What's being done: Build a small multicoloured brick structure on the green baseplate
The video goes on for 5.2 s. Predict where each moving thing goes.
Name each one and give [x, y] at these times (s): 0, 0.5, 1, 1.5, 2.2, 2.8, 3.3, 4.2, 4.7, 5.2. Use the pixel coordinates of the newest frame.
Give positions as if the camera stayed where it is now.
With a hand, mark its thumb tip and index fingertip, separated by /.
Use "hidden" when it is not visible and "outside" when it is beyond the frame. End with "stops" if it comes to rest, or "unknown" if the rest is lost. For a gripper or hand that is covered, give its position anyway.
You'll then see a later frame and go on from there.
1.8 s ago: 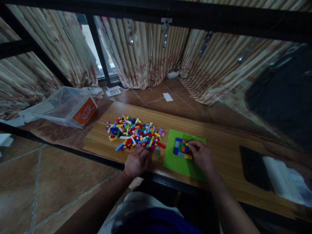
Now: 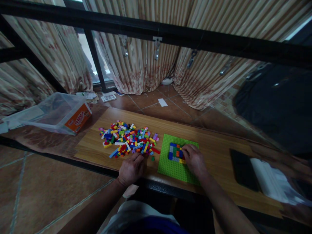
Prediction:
right hand: [183, 149]/[181, 151] [184, 149]/[182, 151] [184, 149]/[181, 151] [183, 149]/[179, 149] [183, 149]/[180, 151] [184, 149]/[183, 148] [183, 150]/[183, 148] [183, 153]/[183, 149] [183, 154]/[182, 149] [182, 156]/[183, 149]

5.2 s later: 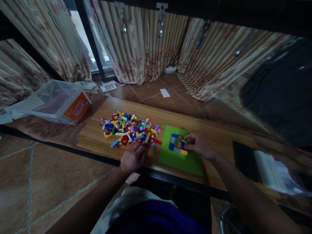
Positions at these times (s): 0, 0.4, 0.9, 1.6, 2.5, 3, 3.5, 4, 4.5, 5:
left hand: [143, 152]/[145, 153] [143, 152]/[145, 153] [143, 152]/[145, 153] [143, 152]/[145, 153] [144, 160]/[145, 161] [145, 160]/[146, 159] [144, 158]/[147, 156] [145, 158]/[145, 160] stops
right hand: [184, 147]/[184, 140] [184, 147]/[184, 141] [185, 144]/[185, 139] [181, 146]/[185, 141] [155, 147]/[152, 146] [140, 143]/[140, 142] [140, 141]/[139, 141] [157, 148]/[154, 147] [155, 140]/[152, 138] [158, 134]/[156, 132]

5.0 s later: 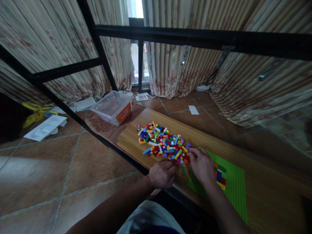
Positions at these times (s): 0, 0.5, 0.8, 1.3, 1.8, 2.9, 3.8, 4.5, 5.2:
small yellow brick: hidden hidden [199, 165] [216, 176] [216, 175] [217, 176] [220, 179] [219, 179] [213, 176]
right hand: [191, 152]/[188, 150] [186, 147]/[183, 148] [202, 168]/[198, 166] [220, 179]/[214, 177] [218, 178]/[214, 177] [220, 180]/[216, 179] [223, 179]/[221, 180] [222, 178]/[220, 180] [215, 174]/[218, 176]

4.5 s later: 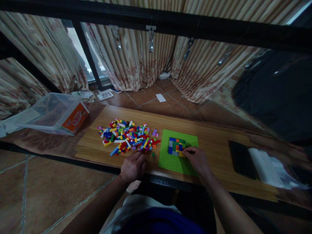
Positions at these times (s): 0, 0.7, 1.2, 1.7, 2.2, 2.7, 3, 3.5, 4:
green baseplate with brick structure: [179, 151] [179, 151] [179, 151] [179, 151] [179, 151] [179, 154] [191, 157] [180, 157] [180, 156]
right hand: [183, 151]/[183, 152] [178, 149]/[181, 149] [180, 150]/[182, 151] [180, 150]/[181, 151] [187, 148]/[186, 146] [178, 156]/[177, 141] [185, 154]/[194, 145] [187, 152]/[189, 147] [169, 156]/[176, 143]

